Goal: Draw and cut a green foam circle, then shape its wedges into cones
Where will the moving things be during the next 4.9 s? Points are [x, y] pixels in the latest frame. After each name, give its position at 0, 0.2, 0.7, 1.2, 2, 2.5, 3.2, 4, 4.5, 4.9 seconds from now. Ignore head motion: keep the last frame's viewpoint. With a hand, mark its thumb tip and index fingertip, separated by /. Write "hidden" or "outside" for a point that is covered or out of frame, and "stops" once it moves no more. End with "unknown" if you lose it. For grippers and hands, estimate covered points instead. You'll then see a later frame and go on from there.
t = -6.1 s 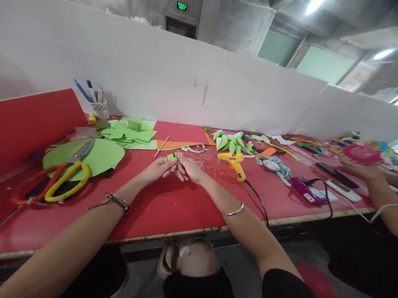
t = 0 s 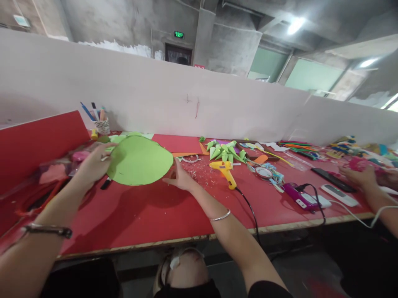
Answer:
green foam circle: [139, 161] [143, 177] [146, 192] [154, 187] [154, 189] [158, 186] stops
right hand: [163, 180]/[169, 157] [164, 178]/[172, 152] [169, 187]/[165, 188] [168, 181]/[170, 179] [166, 177]/[169, 181] [170, 174]/[172, 177] [169, 175]/[174, 176] [171, 176]/[174, 177] [171, 176]/[174, 178] [169, 178]/[173, 174]

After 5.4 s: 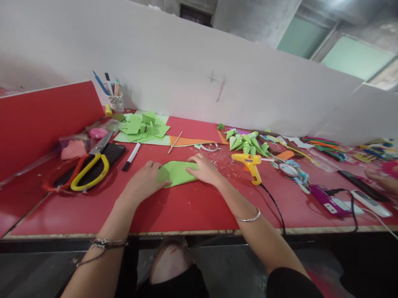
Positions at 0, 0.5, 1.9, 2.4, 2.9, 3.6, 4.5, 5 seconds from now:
green foam circle: [177, 173] [180, 172] [181, 166] [181, 171] [181, 175] [181, 177] [178, 169] [178, 164]
left hand: [168, 181]/[161, 170] [167, 170]/[162, 160] [181, 173]/[179, 180] [179, 175]/[174, 184] [181, 180]/[179, 181] [179, 180]/[178, 182] [177, 174]/[178, 173] [177, 169]/[176, 173]
right hand: [186, 169]/[188, 161] [190, 165]/[187, 164] [178, 171]/[176, 165] [187, 160]/[185, 166] [196, 151]/[195, 164] [201, 148]/[196, 160] [186, 160]/[187, 176] [184, 163]/[191, 180]

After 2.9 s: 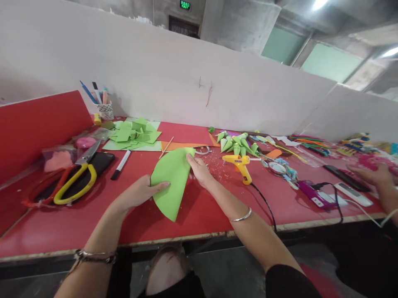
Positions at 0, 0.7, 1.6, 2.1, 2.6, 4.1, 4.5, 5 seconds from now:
green foam circle: [172, 180] [172, 183] [169, 175] [168, 170] [164, 165] [147, 151] [145, 153] [169, 166]
left hand: [171, 185]/[170, 187] [169, 185]/[169, 187] [168, 179]/[169, 178] [167, 175]/[167, 179] [163, 171]/[163, 173] [150, 162]/[151, 165] [157, 165]/[154, 159] [155, 166]/[141, 144]
right hand: [185, 155]/[186, 169] [191, 152]/[187, 164] [176, 165]/[179, 181] [173, 168]/[182, 185] [171, 172]/[180, 189] [172, 176]/[176, 182] [184, 157]/[183, 162] [189, 160]/[188, 164]

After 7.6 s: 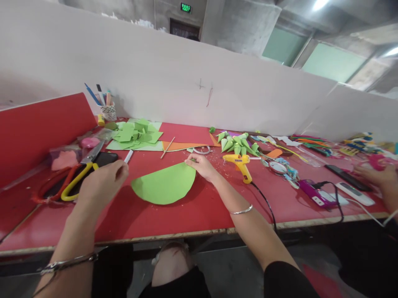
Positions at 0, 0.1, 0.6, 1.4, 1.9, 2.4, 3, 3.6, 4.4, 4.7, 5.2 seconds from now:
green foam circle: [165, 185] [163, 190] [168, 195] [163, 194] [151, 190] [165, 189] [177, 200] [193, 196] [186, 200] [180, 202] [171, 200]
left hand: [129, 171]/[130, 174] [141, 171]/[141, 171] [164, 179]/[159, 188] [157, 181]/[155, 186] [145, 174]/[142, 181] unknown
right hand: [185, 162]/[188, 165] [184, 163]/[187, 167] [176, 174]/[173, 176] [188, 172]/[188, 174] [189, 156]/[185, 158] [169, 177]/[173, 180] [186, 179]/[190, 186] [207, 181]/[211, 188] [192, 182]/[189, 184] [188, 182]/[187, 184] [215, 180]/[215, 185]

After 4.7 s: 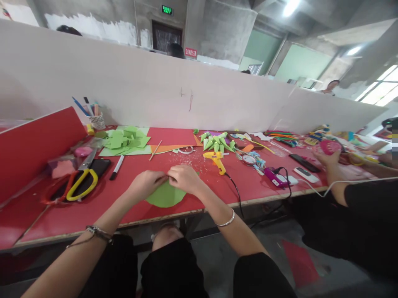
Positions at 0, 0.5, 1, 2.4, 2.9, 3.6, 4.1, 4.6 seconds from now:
green foam circle: [165, 194] [158, 193] [162, 190] [165, 180] [159, 186] [163, 184] [158, 180] [163, 179]
left hand: [166, 179]/[164, 184] [154, 181]/[154, 184] [152, 179]/[153, 180] [153, 161]/[158, 152] [156, 156]/[161, 162] [166, 153]/[168, 157] [169, 147]/[168, 153] [168, 149]/[164, 157]
right hand: [171, 178]/[170, 180] [192, 175]/[193, 179] [168, 179]/[172, 184] [169, 176]/[167, 181] [169, 173]/[171, 177] [167, 149]/[175, 160] [179, 154]/[179, 157] [173, 150]/[173, 156]

